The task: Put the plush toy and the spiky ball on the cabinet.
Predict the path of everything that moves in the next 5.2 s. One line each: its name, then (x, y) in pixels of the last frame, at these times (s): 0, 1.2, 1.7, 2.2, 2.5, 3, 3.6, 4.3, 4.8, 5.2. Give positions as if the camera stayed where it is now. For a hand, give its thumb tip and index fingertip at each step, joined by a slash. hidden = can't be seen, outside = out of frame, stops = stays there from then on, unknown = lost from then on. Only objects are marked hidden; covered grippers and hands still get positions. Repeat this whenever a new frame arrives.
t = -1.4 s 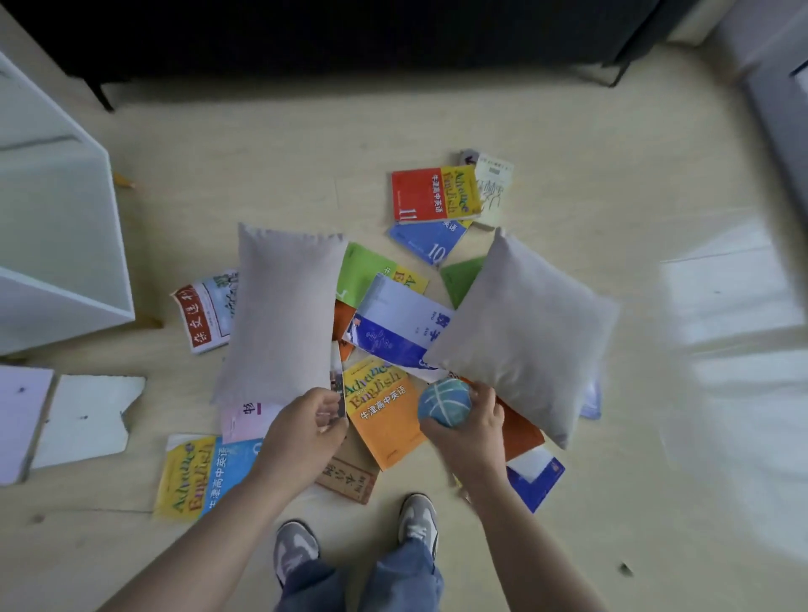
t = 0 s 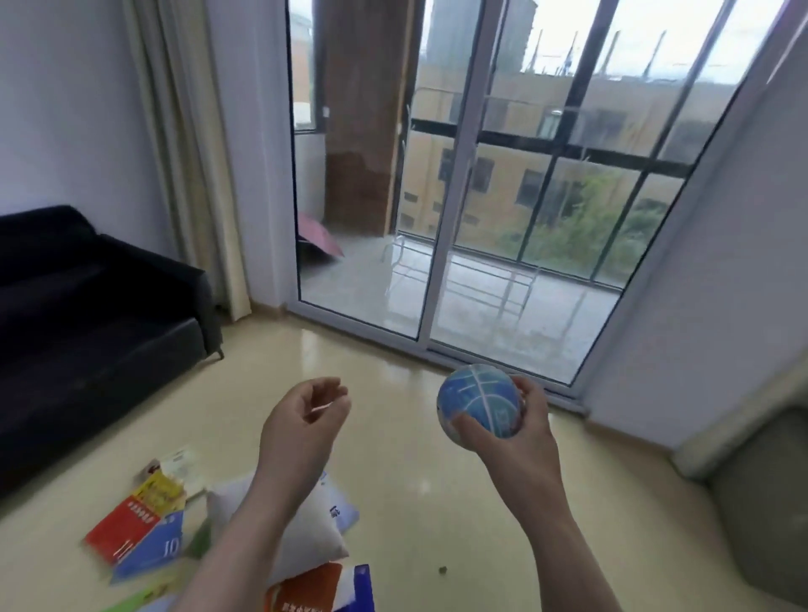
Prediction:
small blue ball with white lines: (480, 405) outside outside outside outside outside outside outside stops
left hand: (343, 399)/(343, 380) outside outside outside outside outside outside outside outside outside
right hand: (453, 420)/(501, 377) outside outside outside outside outside outside outside outside outside

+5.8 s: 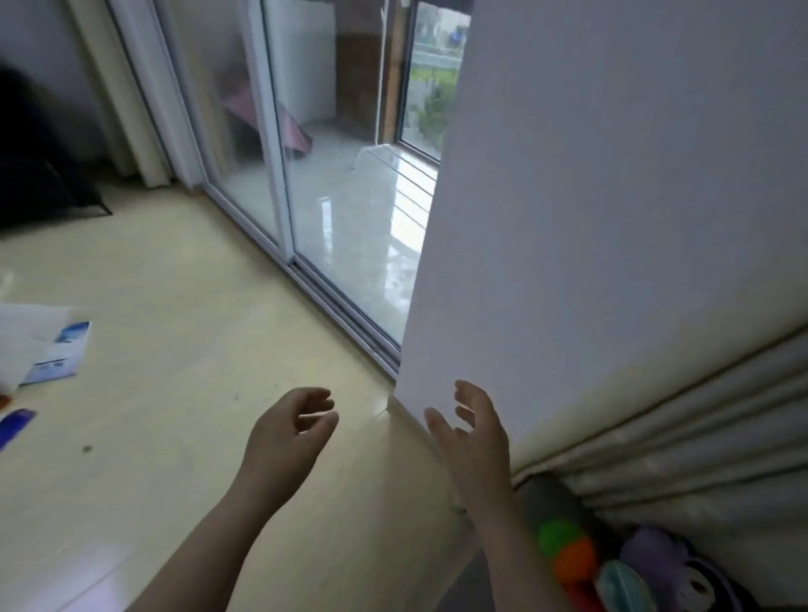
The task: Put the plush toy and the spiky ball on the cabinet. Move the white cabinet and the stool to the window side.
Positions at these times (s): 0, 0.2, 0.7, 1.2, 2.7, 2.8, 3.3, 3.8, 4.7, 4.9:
left hand: (333, 414)/(332, 391) (150, 434)/(150, 409) outside outside unknown
right hand: (427, 407)/(453, 377) (270, 405)/(300, 367) outside outside outside outside unknown

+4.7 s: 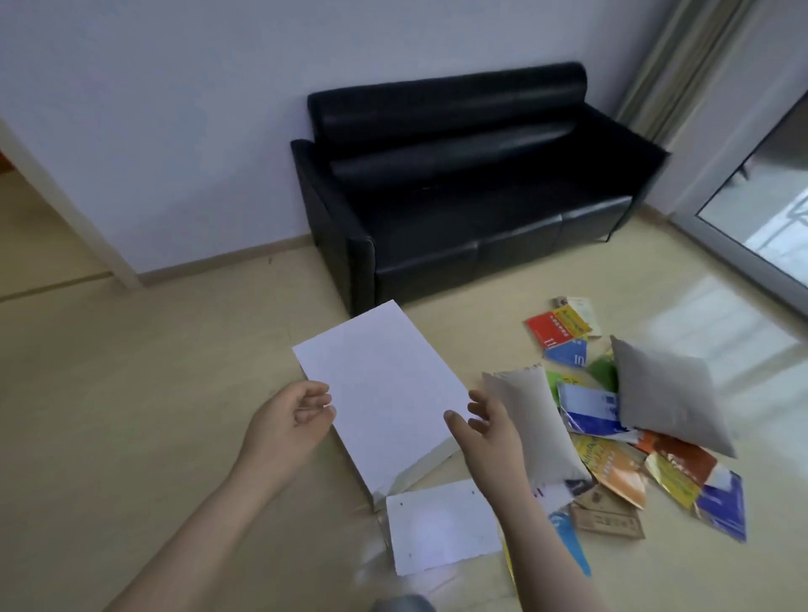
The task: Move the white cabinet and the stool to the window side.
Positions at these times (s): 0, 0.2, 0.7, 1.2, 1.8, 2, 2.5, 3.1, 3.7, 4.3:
small white cabinet: (383, 399) (383, 399) (383, 399) (383, 399) (383, 399) (383, 399) (383, 399) (383, 399) (376, 400) (371, 384)
left hand: (329, 410)/(330, 389) (319, 370)/(323, 352) (333, 265)/(340, 254) (339, 235)/(351, 231) (377, 275)/(389, 278) (383, 295)/(394, 300) (403, 309)/(411, 316) (410, 337)/(424, 338) (416, 359)/(428, 354) (408, 342)/(414, 334)
right hand: (448, 411)/(467, 388) (424, 390)/(448, 373) (409, 298)/(433, 297) (386, 294)/(411, 304) (360, 363)/(375, 387) (352, 377)/(362, 403) (342, 366)/(337, 390) (342, 392)/(328, 387) (351, 413)/(338, 423) (356, 399)/(332, 414)

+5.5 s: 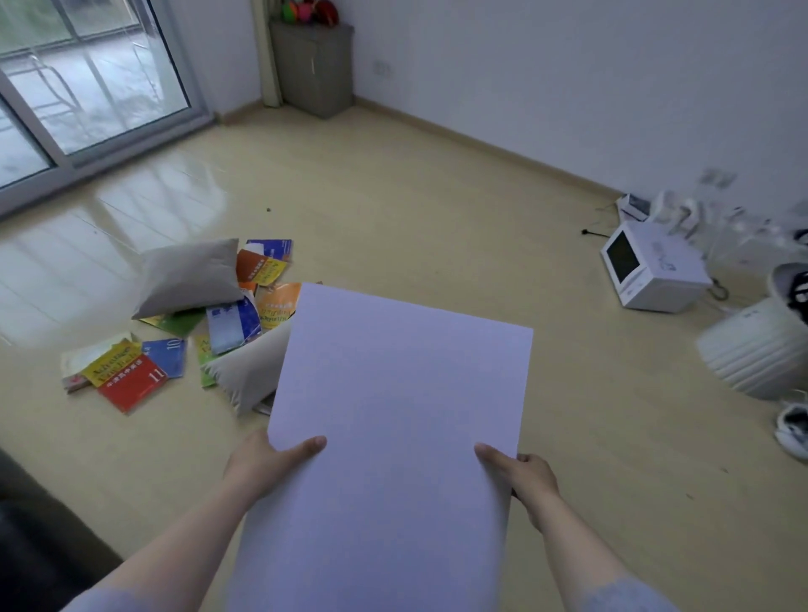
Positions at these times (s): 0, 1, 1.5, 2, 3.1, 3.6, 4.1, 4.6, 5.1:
small white cabinet: (393, 448) (482, 324) (542, 281) (532, 227) (487, 148) (432, 117) (371, 97) (319, 80) (274, 72)
left hand: (324, 432)/(301, 430) (446, 292)/(414, 307) (515, 256)/(494, 255) (510, 199)/(484, 219) (474, 131)/(466, 131) (414, 104)/(410, 109) (355, 83)/(355, 90) (302, 68)/(300, 73) (254, 57)/(250, 67)
right hand: (474, 450)/(492, 466) (550, 306)/(561, 335) (604, 260)/(614, 284) (582, 205)/(591, 223) (520, 121)/(521, 146) (457, 85)/(462, 108) (393, 61)/(397, 87) (339, 55)/(342, 62) (291, 45)/(295, 52)

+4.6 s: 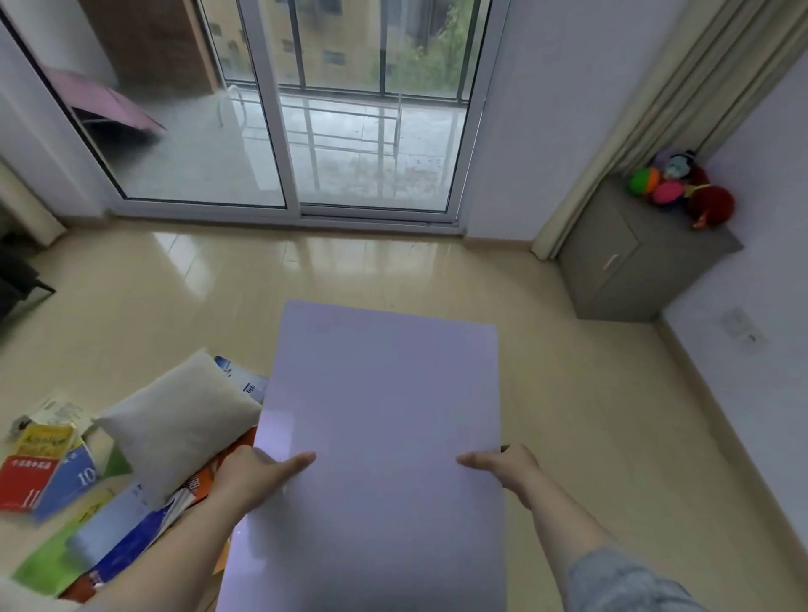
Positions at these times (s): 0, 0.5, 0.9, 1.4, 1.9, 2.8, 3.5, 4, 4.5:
small white cabinet: (376, 457) (356, 332) (354, 269) (357, 206) (316, 171) (253, 110) (169, 100) (130, 102) (93, 97)
left hand: (310, 448)/(261, 478) (303, 334)/(287, 342) (311, 272)/(296, 290) (323, 205)/(306, 234) (279, 178)/(274, 195) (229, 119)/(213, 150) (147, 113)/(131, 146) (109, 118)/(95, 148) (72, 109)/(64, 140)
right hand: (453, 465)/(467, 464) (418, 339)/(431, 342) (403, 269)/(419, 284) (394, 204)/(405, 218) (350, 156)/(364, 181) (276, 99)/(288, 113) (187, 88)/(204, 98) (149, 88)/(172, 104) (113, 81)/(139, 104)

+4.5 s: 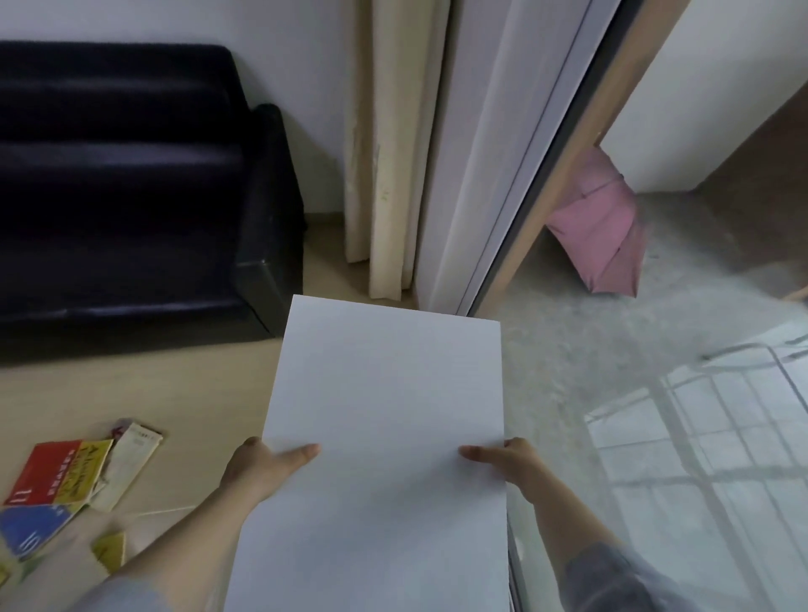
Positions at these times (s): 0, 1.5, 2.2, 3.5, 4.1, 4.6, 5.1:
small white cabinet: (381, 450) (368, 375) (380, 371) (388, 377) stops
left hand: (318, 442)/(260, 448) (326, 355)/(296, 371) (340, 356)/(314, 375) (239, 478)/(222, 469) outside outside outside
right hand: (457, 456)/(482, 465) (409, 357)/(426, 364) (420, 346)/(441, 345) (326, 435)/(347, 414) outside outside outside

